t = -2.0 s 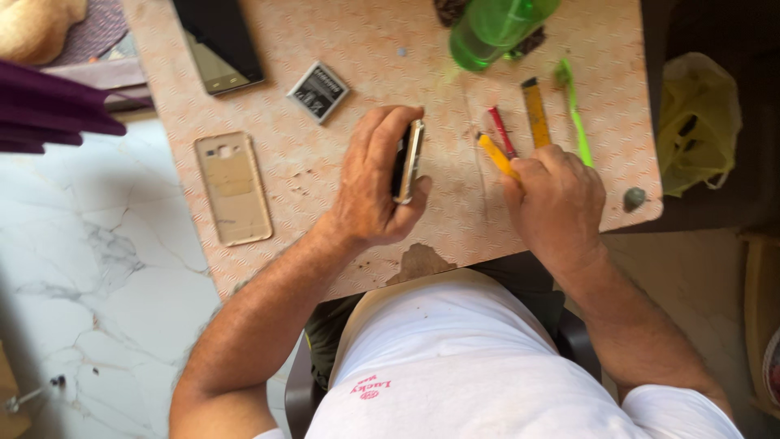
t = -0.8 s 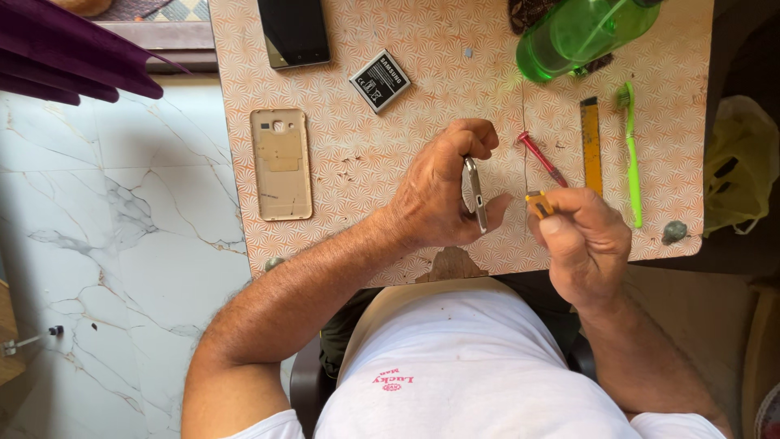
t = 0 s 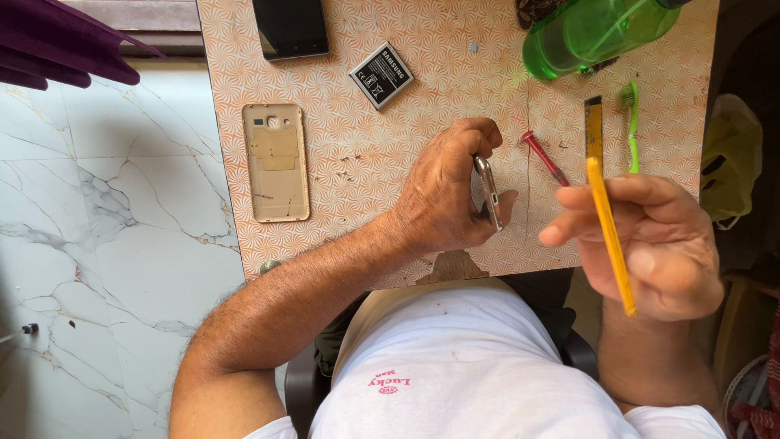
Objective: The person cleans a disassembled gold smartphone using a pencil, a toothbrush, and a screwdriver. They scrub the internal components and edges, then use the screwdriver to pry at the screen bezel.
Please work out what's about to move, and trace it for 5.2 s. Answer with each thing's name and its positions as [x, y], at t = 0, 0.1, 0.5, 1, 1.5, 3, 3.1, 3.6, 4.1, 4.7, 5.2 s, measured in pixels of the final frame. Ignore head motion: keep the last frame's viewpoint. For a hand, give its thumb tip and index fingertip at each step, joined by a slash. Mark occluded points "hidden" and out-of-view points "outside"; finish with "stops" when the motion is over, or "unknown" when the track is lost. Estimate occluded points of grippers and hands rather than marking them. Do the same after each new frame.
yellow utility knife: [611, 235] [603, 248] [570, 230] [651, 266] [603, 300] [560, 295] [559, 295] [558, 307] [568, 317] [547, 295] [542, 291]
left hand: [508, 196]/[488, 151] [508, 195]/[488, 147] [509, 196]/[487, 148] [507, 196]/[491, 152] [524, 198]/[482, 152] [516, 186]/[476, 148] [515, 181]/[476, 147] [509, 181]/[478, 147] [510, 178]/[469, 141] [510, 177]/[469, 142] [507, 172]/[470, 138]
right hand: [626, 256]/[616, 183] [627, 257]/[606, 189] [584, 233]/[576, 213] [609, 243]/[597, 217] [544, 247]/[552, 229] [512, 248]/[531, 233] [515, 244]/[533, 232] [517, 244]/[535, 233] [525, 253]/[546, 245] [507, 248]/[530, 231] [505, 235]/[524, 223]

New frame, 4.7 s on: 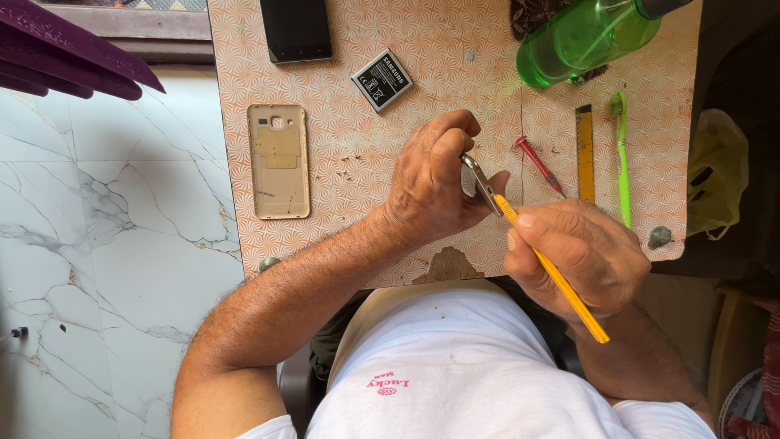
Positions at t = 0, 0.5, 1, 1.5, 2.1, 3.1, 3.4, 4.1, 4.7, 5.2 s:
gold smartphone: [479, 183] [486, 180] [488, 182] [490, 182] [490, 184] [488, 186] [490, 185] [493, 172] [483, 174] [471, 181]
yellow utility knife: [551, 268] [548, 265] [557, 270] [556, 266] [566, 272] [560, 275] [553, 276] [566, 268] [546, 250] [535, 259]
left hand: [506, 175]/[468, 139] [504, 170]/[469, 134] [502, 173]/[472, 138] [503, 176]/[474, 137] [502, 173]/[475, 136] [505, 175]/[473, 137] [506, 175]/[475, 139] [505, 168]/[482, 127] [498, 174]/[467, 132] [490, 177]/[452, 136]
right hand: [505, 240]/[527, 223] [503, 227]/[522, 214] [504, 236]/[527, 217] [506, 228]/[527, 214] [514, 233]/[534, 218] [511, 243]/[531, 227] [507, 242]/[527, 224] [524, 228]/[541, 220] [504, 228]/[522, 206] [491, 233]/[506, 214]

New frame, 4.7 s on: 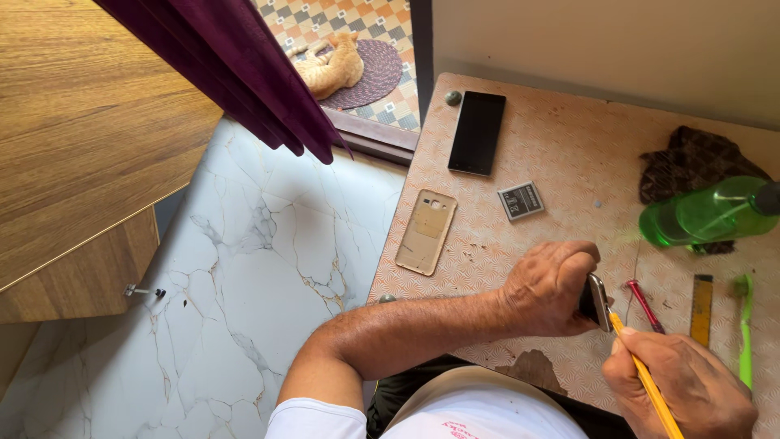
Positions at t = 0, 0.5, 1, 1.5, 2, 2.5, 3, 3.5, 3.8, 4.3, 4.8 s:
gold smartphone: [596, 301] [585, 300] [587, 300] [590, 302] [589, 302] [584, 301] [574, 301] [581, 299] [584, 302] [585, 302] [588, 308]
yellow utility knife: [647, 380] [638, 379] [641, 382] [644, 385] [643, 382] [645, 389] [758, 375] [682, 397] [667, 381] [647, 379] [651, 387]
left hand: [608, 307]/[591, 263] [601, 306]/[580, 260] [602, 301]/[583, 258] [601, 302]/[583, 263] [597, 301]/[585, 264] [591, 300]/[580, 267] [588, 292]/[581, 261] [591, 294]/[590, 258] [596, 301]/[593, 260] [594, 299]/[592, 260] [583, 305]/[592, 267]
right hand: [609, 348]/[630, 334] [599, 343]/[617, 331] [602, 348]/[622, 336] [601, 354]/[626, 344] [605, 348]/[628, 334] [612, 339]/[626, 333] [728, 336]/[747, 335] [637, 350]/[657, 346] [623, 333]/[643, 334] [605, 342]/[623, 332] [614, 337]/[629, 333]

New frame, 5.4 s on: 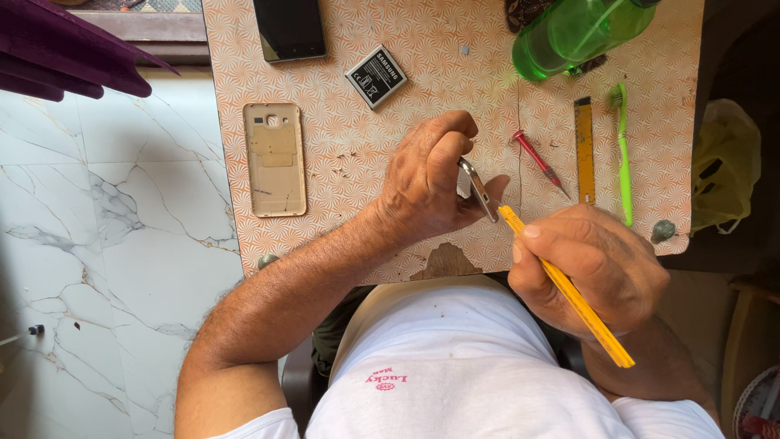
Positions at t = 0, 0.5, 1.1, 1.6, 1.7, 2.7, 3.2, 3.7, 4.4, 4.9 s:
yellow utility knife: [565, 285] [554, 280] [541, 273] [552, 270] [550, 268] [553, 265] [556, 272] [552, 270] [555, 271] [634, 194]
right hand: [512, 242]/[535, 237] [502, 248]/[525, 231] [492, 249]/[510, 228] [509, 231]/[522, 220] [503, 230]/[520, 217] [506, 229]/[523, 213] [511, 234]/[526, 219] [509, 231]/[526, 220] [513, 229]/[524, 218] [609, 160]/[608, 156]

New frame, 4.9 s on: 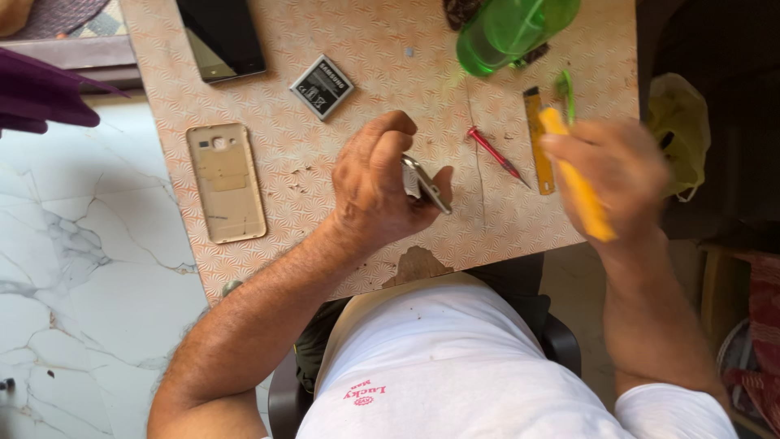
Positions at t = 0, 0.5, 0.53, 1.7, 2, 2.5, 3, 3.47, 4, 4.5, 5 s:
yellow utility knife: [576, 174] [509, 121] stops
green toothbrush: [567, 98] [567, 98] [567, 98] [490, 182] [486, 185] [460, 196] [462, 188] [463, 182] [452, 189] stops
left hand: [447, 167]/[407, 137] [438, 163]/[405, 132] [437, 163]/[405, 132] [425, 187]/[427, 132] [428, 194]/[427, 136] stops
right hand: [552, 144]/[549, 140] [532, 117]/[518, 107] [546, 114]/[536, 104] [515, 173]/[494, 171] [510, 174]/[489, 174] [475, 192]/[471, 182] [468, 192]/[468, 179] [469, 186]/[472, 177] [466, 187]/[462, 178] stops

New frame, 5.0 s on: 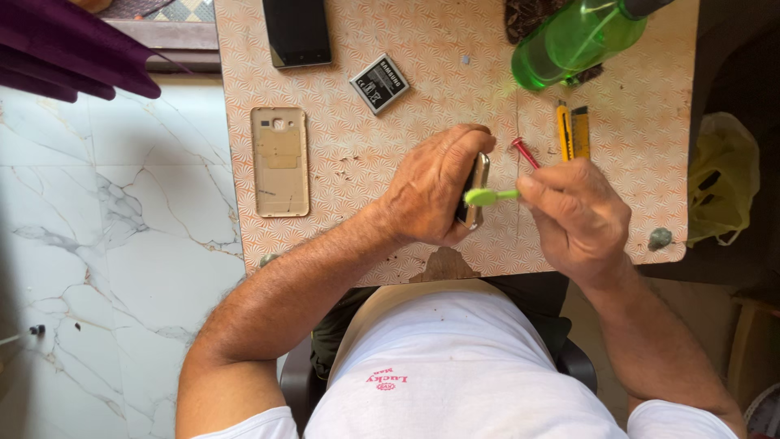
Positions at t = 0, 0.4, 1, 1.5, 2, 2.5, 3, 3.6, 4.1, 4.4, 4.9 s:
gold smartphone: [475, 190] [474, 191] [476, 194] [485, 199] [523, 148] [513, 143] [485, 145] [459, 161] [453, 178] [463, 180] [462, 181]
green toothbrush: [506, 195] [511, 201] [514, 202] [576, 220] [675, 180] [661, 187] [613, 191] [666, 126] [680, 128] stops
red screwdriver: [526, 154] [526, 154] [526, 154] [526, 154] [526, 154] [526, 154] [526, 154] [526, 154] [526, 154] [533, 159] [543, 160]
left hand: [483, 199]/[489, 141] [483, 202]/[488, 143] [482, 204]/[489, 144] [471, 211]/[497, 143] [487, 155]/[432, 72] [468, 132]/[478, 119] [474, 133]/[473, 106] [464, 124]/[485, 117] [462, 149]/[459, 136] [464, 157]/[460, 123] [460, 176]/[455, 120]
right hand: [516, 195]/[522, 181] [521, 194]/[524, 184] [521, 198]/[524, 188] [515, 217]/[530, 185] [566, 181]/[572, 188] [542, 190]/[552, 196] [503, 195]/[511, 182] [629, 154]/[632, 160] [596, 161]/[612, 154] [545, 172]/[554, 153] [551, 166]/[553, 143]

